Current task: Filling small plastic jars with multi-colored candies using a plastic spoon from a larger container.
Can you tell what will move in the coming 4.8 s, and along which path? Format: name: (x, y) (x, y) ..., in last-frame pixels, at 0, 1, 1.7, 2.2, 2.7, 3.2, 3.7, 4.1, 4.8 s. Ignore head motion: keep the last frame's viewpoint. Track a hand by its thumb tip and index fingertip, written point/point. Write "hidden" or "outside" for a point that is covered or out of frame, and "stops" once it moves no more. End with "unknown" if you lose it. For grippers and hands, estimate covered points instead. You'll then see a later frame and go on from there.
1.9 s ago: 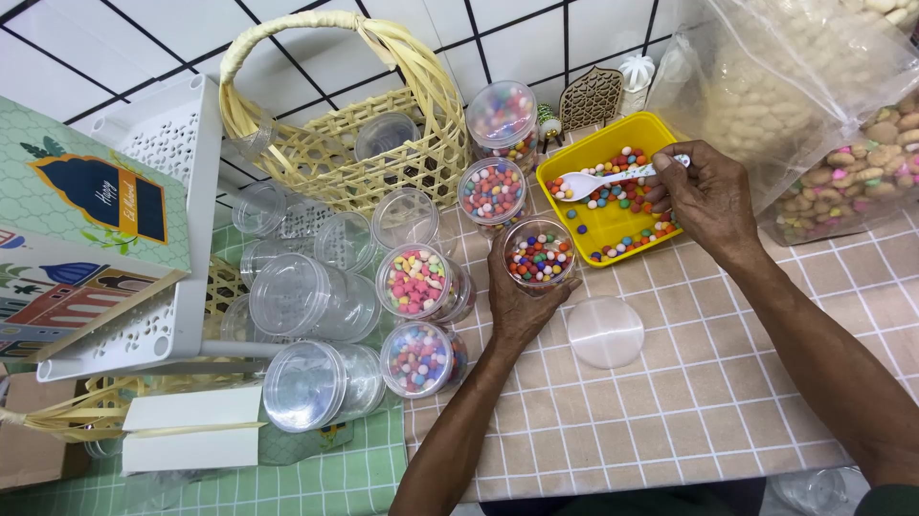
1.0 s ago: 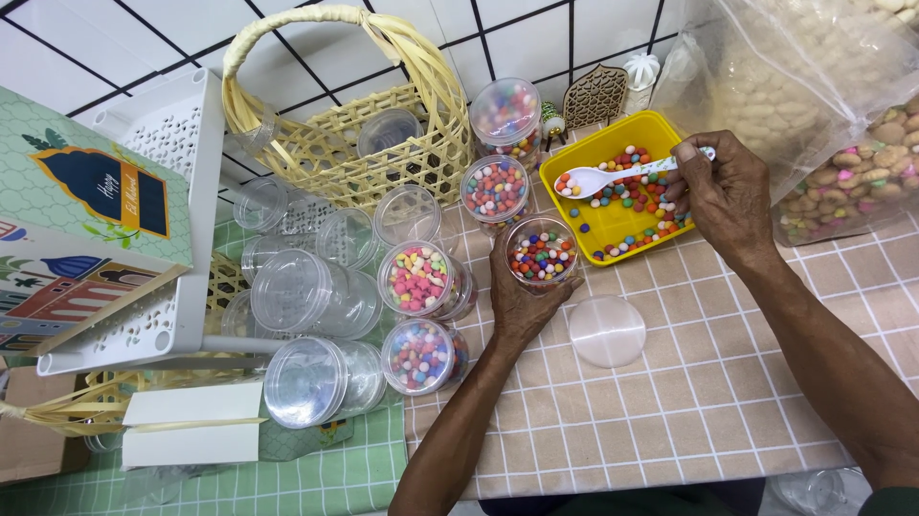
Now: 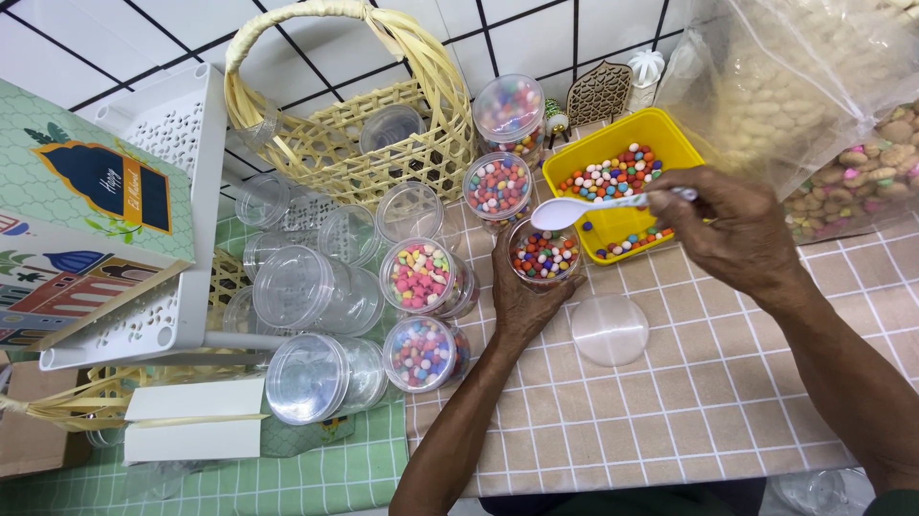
white plastic spoon: (596, 205) (660, 151) (660, 188) (618, 202) (605, 210) (617, 212) (630, 200) (618, 190) (619, 184)
right hand: (652, 200)/(651, 185) (669, 158)/(675, 157) (677, 159)/(697, 163) (651, 173)/(660, 170) (625, 205)/(627, 194) (639, 187)/(645, 183) (660, 162)/(668, 167) (648, 165)/(657, 166) (657, 158)/(663, 157)

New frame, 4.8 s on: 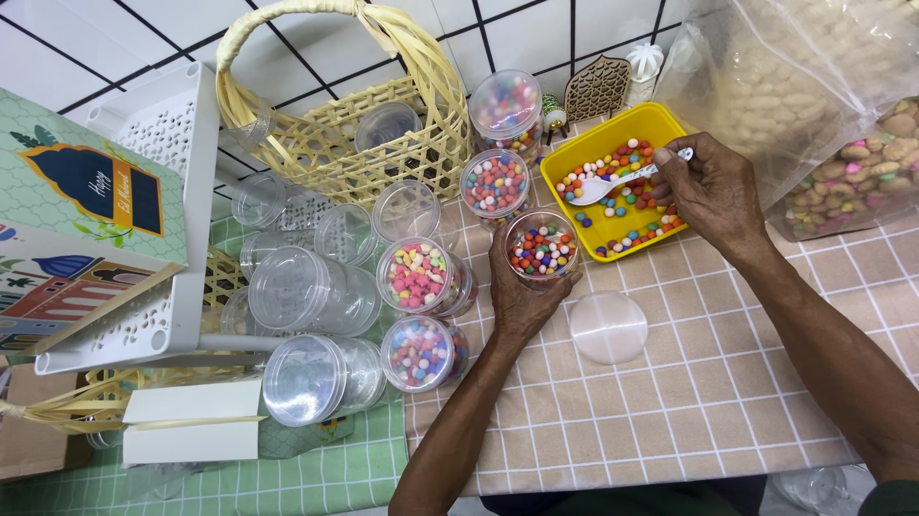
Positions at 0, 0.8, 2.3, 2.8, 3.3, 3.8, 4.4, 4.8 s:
white plastic spoon: (617, 181) (627, 187) (618, 177) (616, 168) (590, 205) (658, 166) (640, 139) (630, 153)
right hand: (656, 154)/(663, 153) (664, 148)/(672, 152) (658, 149)/(660, 154) (674, 142)/(673, 144) (640, 201)/(634, 188) (701, 148)/(702, 145) (669, 170)/(651, 159) (662, 181)/(646, 168)

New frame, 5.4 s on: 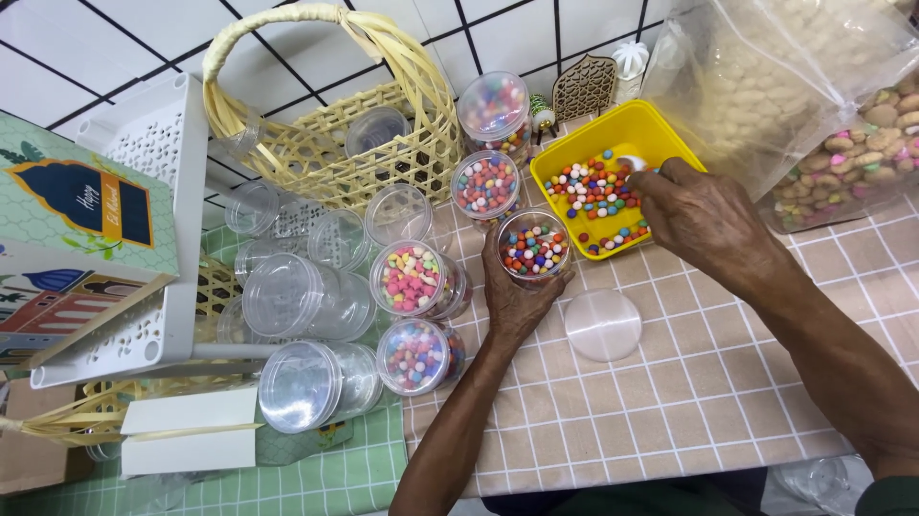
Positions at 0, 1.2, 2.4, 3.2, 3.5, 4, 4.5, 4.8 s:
white plastic spoon: (633, 163) (660, 198) (617, 190) (607, 189) (610, 177) (613, 166) (566, 216) (608, 177)
right hand: (645, 195)/(630, 176) (678, 192)/(676, 186) (645, 163)/(661, 163) (642, 156)/(649, 164) (657, 144)/(659, 152) (675, 135)/(667, 148) (623, 226)/(611, 212) (665, 171)/(670, 167)

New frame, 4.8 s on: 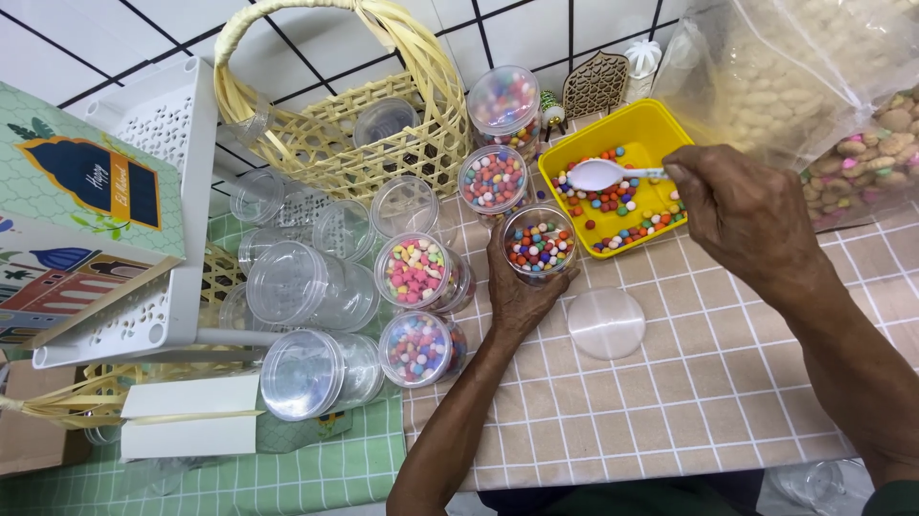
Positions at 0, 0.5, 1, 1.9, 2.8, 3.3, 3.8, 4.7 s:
white plastic spoon: (617, 173) (643, 217) (607, 188) (617, 178) (661, 146) (629, 166) (622, 178) (636, 161)
right hand: (676, 168)/(680, 164) (663, 186)/(680, 185) (638, 177)/(643, 167) (657, 182)/(658, 169) (703, 175)/(704, 172) (670, 181)/(661, 175) (663, 182)/(654, 181) (681, 172)/(670, 163)

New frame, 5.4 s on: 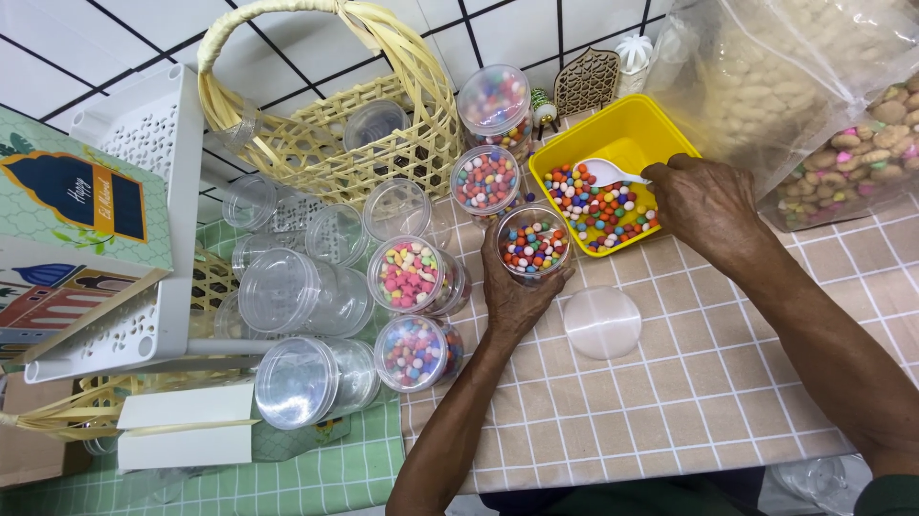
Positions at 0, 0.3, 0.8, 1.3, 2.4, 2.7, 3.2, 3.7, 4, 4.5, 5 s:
white plastic spoon: (615, 173) (604, 186) (607, 179) (605, 174) (612, 174) (611, 176) (605, 183) (602, 182) (613, 168) (605, 175) (597, 185)
right hand: (668, 202)/(649, 176) (649, 191)/(636, 184) (656, 179)/(646, 174) (660, 179)/(648, 171) (664, 180)/(646, 168) (661, 181)/(645, 169) (652, 185)/(643, 179) (653, 183)/(641, 179) (661, 174)/(653, 167) (651, 195)/(640, 180) (645, 192)/(626, 185)

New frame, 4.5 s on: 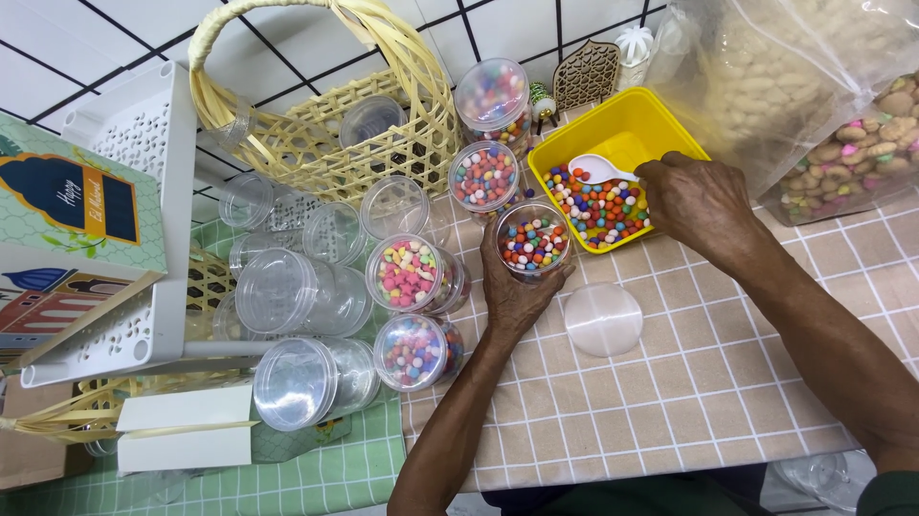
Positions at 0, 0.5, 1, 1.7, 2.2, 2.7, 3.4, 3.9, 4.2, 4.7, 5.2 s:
white plastic spoon: (606, 171) (598, 181) (591, 187) (596, 174) (559, 210) (617, 160) (605, 184) (650, 148) (665, 175) (658, 181) (654, 190)
right hand: (652, 191)/(641, 176) (646, 188)/(628, 180) (641, 188)/(623, 182) (658, 180)/(638, 173) (628, 218)/(599, 202) (666, 174)/(655, 160) (630, 182)/(634, 183) (660, 149)/(674, 146) (653, 168)/(659, 166) (646, 176)/(659, 173) (656, 194)/(659, 180)

